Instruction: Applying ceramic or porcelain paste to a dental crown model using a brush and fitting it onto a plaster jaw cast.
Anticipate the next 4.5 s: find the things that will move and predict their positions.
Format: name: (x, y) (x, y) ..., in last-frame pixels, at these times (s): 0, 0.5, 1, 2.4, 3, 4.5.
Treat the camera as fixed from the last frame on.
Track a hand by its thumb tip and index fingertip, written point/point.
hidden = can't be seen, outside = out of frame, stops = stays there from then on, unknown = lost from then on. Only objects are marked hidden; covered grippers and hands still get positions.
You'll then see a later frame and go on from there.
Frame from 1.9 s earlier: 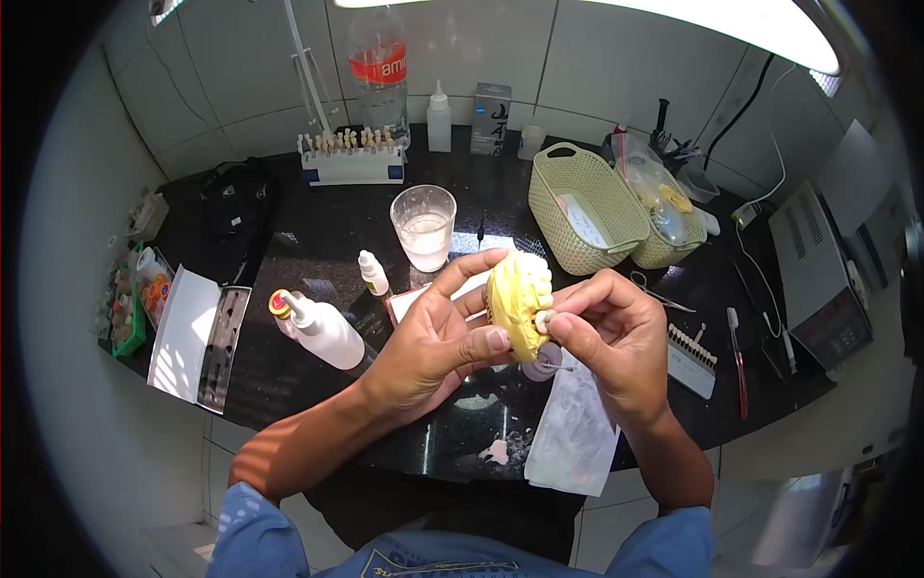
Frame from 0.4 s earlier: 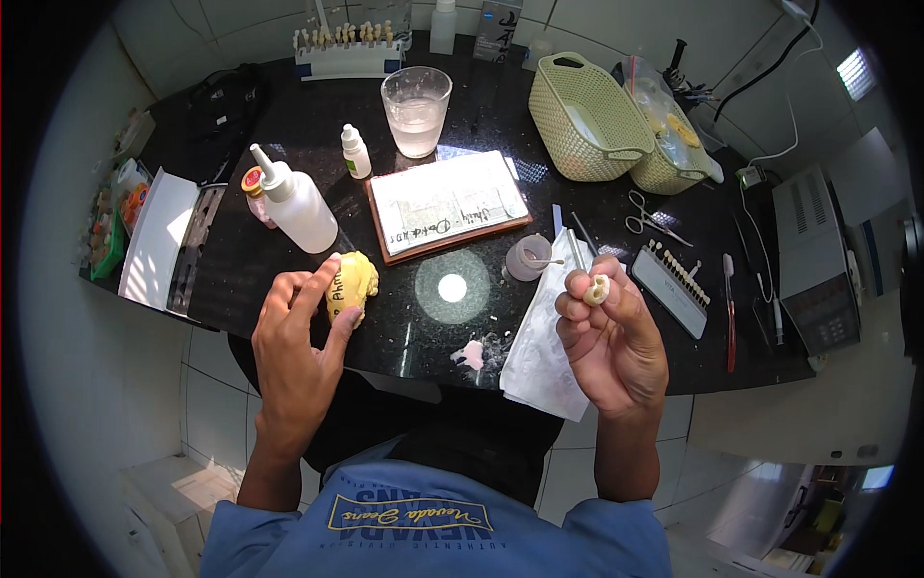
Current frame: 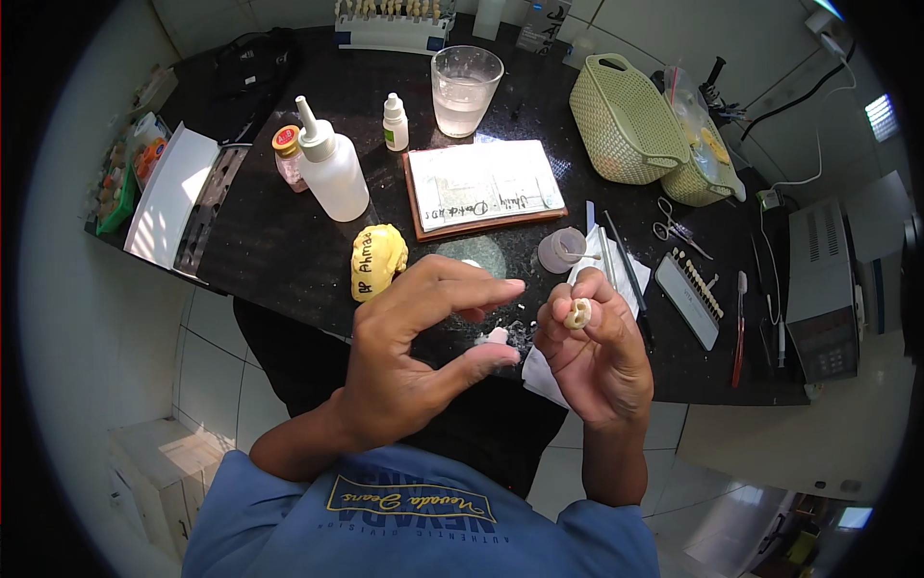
small ivory dental crown: (579, 312) (522, 318) (509, 316) (490, 315) (501, 310) (498, 306)
black-handled brush: (628, 275) (628, 275) (635, 264) (690, 336) (561, 378) (539, 375)
left hand: (510, 349)/(505, 284) (514, 338)/(527, 297) (492, 327)/(500, 291) (476, 324)/(490, 300) (488, 325)/(493, 301) (486, 322)/(491, 297)
right hand: (592, 308)/(579, 295) (577, 311)/(574, 306) (653, 301)/(657, 279) (687, 323)/(697, 310) (547, 399)/(566, 383) (538, 392)/(555, 382)

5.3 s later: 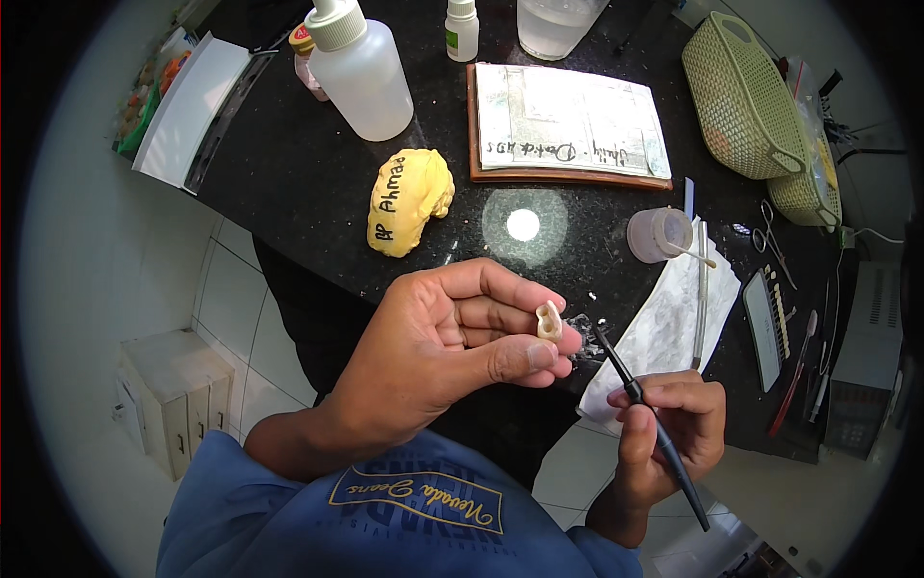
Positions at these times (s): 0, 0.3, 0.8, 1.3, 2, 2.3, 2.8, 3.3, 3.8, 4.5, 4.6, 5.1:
small ivory dental crown: (549, 321) (506, 324) (507, 322) (506, 322) (508, 326) (509, 328) (501, 322) (503, 324) (509, 325) stops
black-handled brush: (653, 422) (640, 417) (639, 415) (633, 419) (581, 421) (577, 421) (638, 416) (636, 417) (616, 430) (587, 422) stops
left hand: (545, 346)/(546, 301) (511, 346)/(502, 301) (508, 343)/(496, 307) (504, 340)/(492, 306) (507, 348)/(490, 310) (508, 351)/(492, 314) (503, 343)/(489, 305) (505, 344)/(489, 309) (507, 347)/(493, 310) stops
right hand: (629, 402)/(652, 393) (613, 391)/(635, 389) (610, 394)/(633, 391) (607, 395)/(628, 389) (550, 422)/(587, 412) (558, 425)/(589, 414) (612, 395)/(634, 385) (605, 397)/(627, 388) (592, 426)/(614, 413) (571, 425)/(588, 406) stops

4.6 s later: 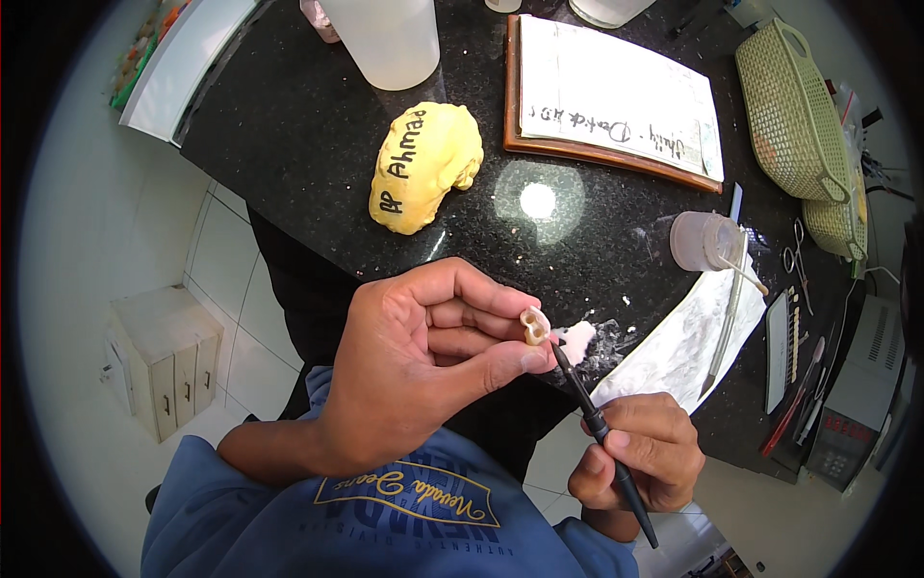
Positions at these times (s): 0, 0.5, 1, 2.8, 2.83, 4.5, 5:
small ivory dental crown: (534, 325) (536, 326) (535, 326) (540, 333) (540, 333) (548, 337) hidden
black-handled brush: (606, 441) (607, 440) (608, 441) (657, 436) (656, 435) (607, 440) (610, 440)
right hand: (589, 443)/(616, 429) (588, 440)/(616, 426) (562, 433)/(610, 429) (622, 405)/(648, 397) (622, 405)/(647, 397) (573, 427)/(609, 424) (593, 438)/(616, 423)

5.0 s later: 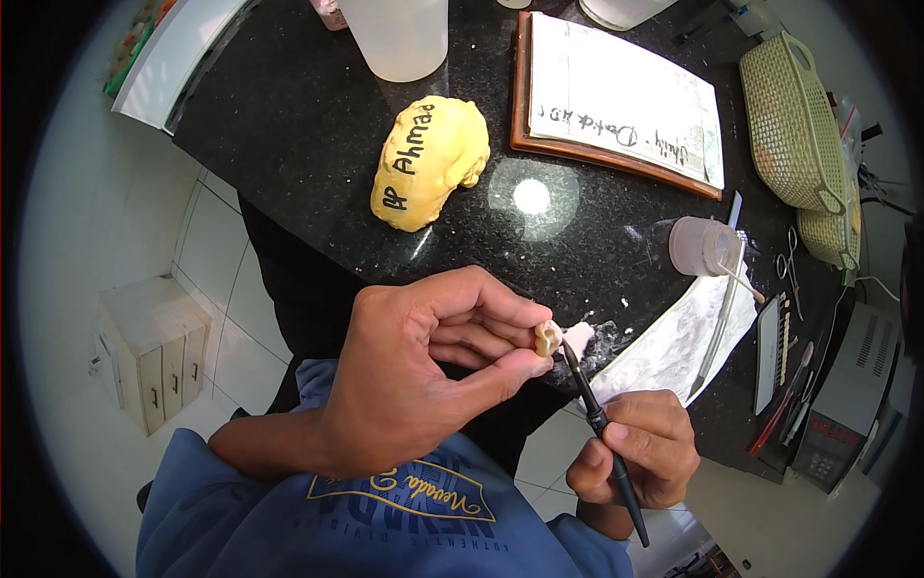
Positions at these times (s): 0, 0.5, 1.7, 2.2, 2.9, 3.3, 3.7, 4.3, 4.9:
black-handled brush: (606, 439) (603, 439) (640, 440) (628, 445) (611, 438) (611, 437) (609, 437) (644, 437) (623, 449)
right hand: (589, 437)/(613, 422) (569, 428)/(607, 421) (610, 410)/(635, 404) (596, 445)/(633, 440) (591, 438)/(619, 426) (591, 441)/(624, 428) (590, 440)/(619, 430) (614, 404)/(639, 402) (586, 436)/(625, 432)

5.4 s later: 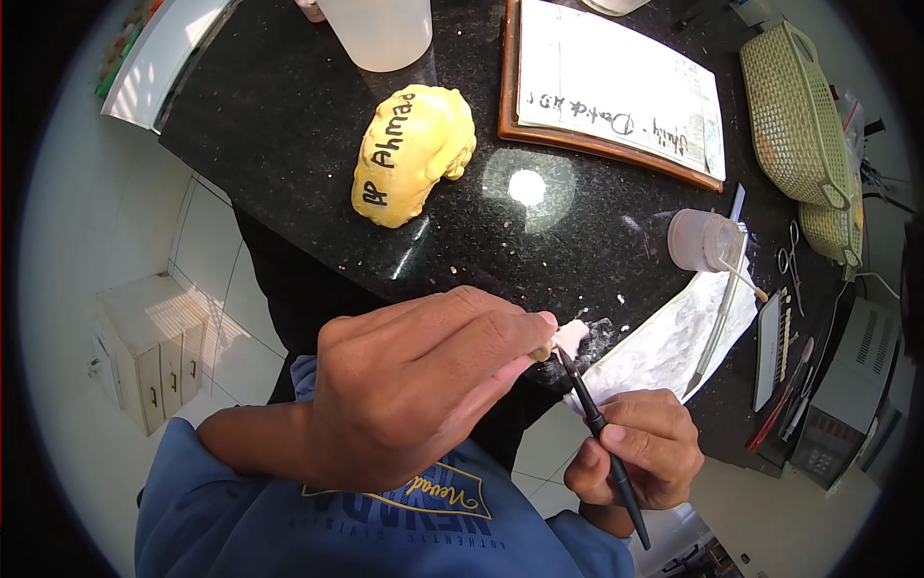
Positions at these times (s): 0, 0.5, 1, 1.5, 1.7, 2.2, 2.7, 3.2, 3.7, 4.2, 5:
small ivory dental crown: (544, 350) (545, 350) (544, 352) (544, 353) (524, 358) (567, 385) (596, 394) (602, 400) (606, 407) (619, 409) (625, 407)
black-handled brush: (606, 444) (607, 444) (607, 444) (707, 479) (691, 486) (653, 464) (667, 453) (681, 463) (663, 465) (665, 471) (677, 473)
stained white paper tissue: (681, 337) (681, 337) (681, 337) (681, 337) (681, 337) (700, 344) (711, 343) (712, 340) (710, 341) (713, 340) (702, 340)
right hand: (585, 438)/(610, 425) (577, 436)/(612, 428) (569, 432)/(611, 430) (676, 519)/(728, 480) (638, 467)/(674, 434) (604, 407)/(621, 391) (599, 409)/(624, 389) (637, 413)/(659, 397) (598, 419)/(618, 406) (625, 427)/(642, 408) (663, 422)/(669, 399)

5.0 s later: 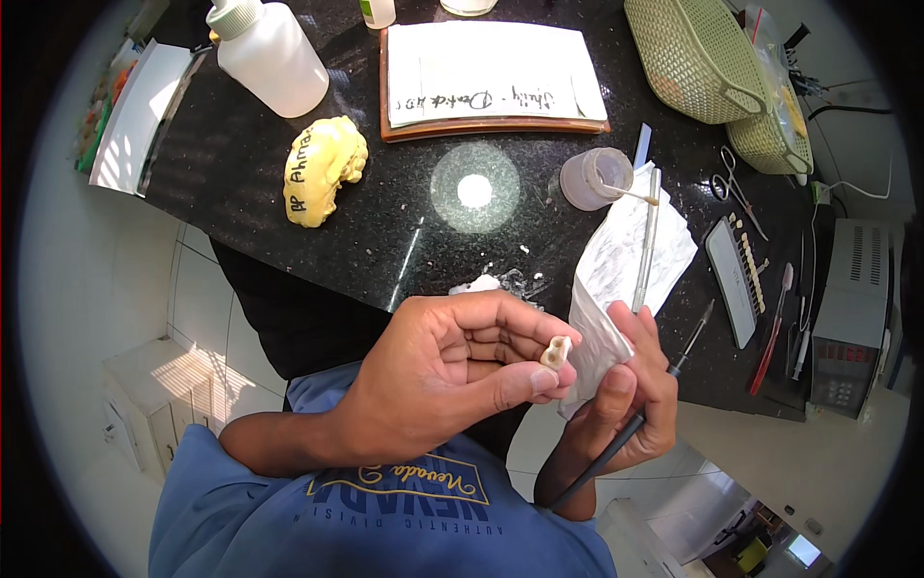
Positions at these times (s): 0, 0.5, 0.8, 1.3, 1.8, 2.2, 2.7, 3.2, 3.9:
small ivory dental crown: (556, 353) (532, 334) (531, 342) (536, 353) (549, 353) (548, 351) (476, 312) (404, 303) (392, 295)
black-handled brush: (640, 416) (634, 410) (626, 409) (637, 411) (652, 406) (638, 408) (794, 221) outside (626, 386)
left hand: (547, 380)/(562, 335) (514, 348)/(550, 323) (515, 353)/(553, 328) (521, 361)/(564, 338) (528, 366)/(569, 328) (524, 364)/(543, 329) (458, 321)/(475, 290) (386, 311)/(404, 283) (369, 290)/(395, 266)
right hand: (607, 364)/(612, 342) (538, 357)/(602, 307) (528, 354)/(602, 296) (521, 367)/(608, 288) (532, 371)/(640, 310) (521, 375)/(647, 311) (782, 156)/(788, 128) outside (610, 368)/(630, 363)

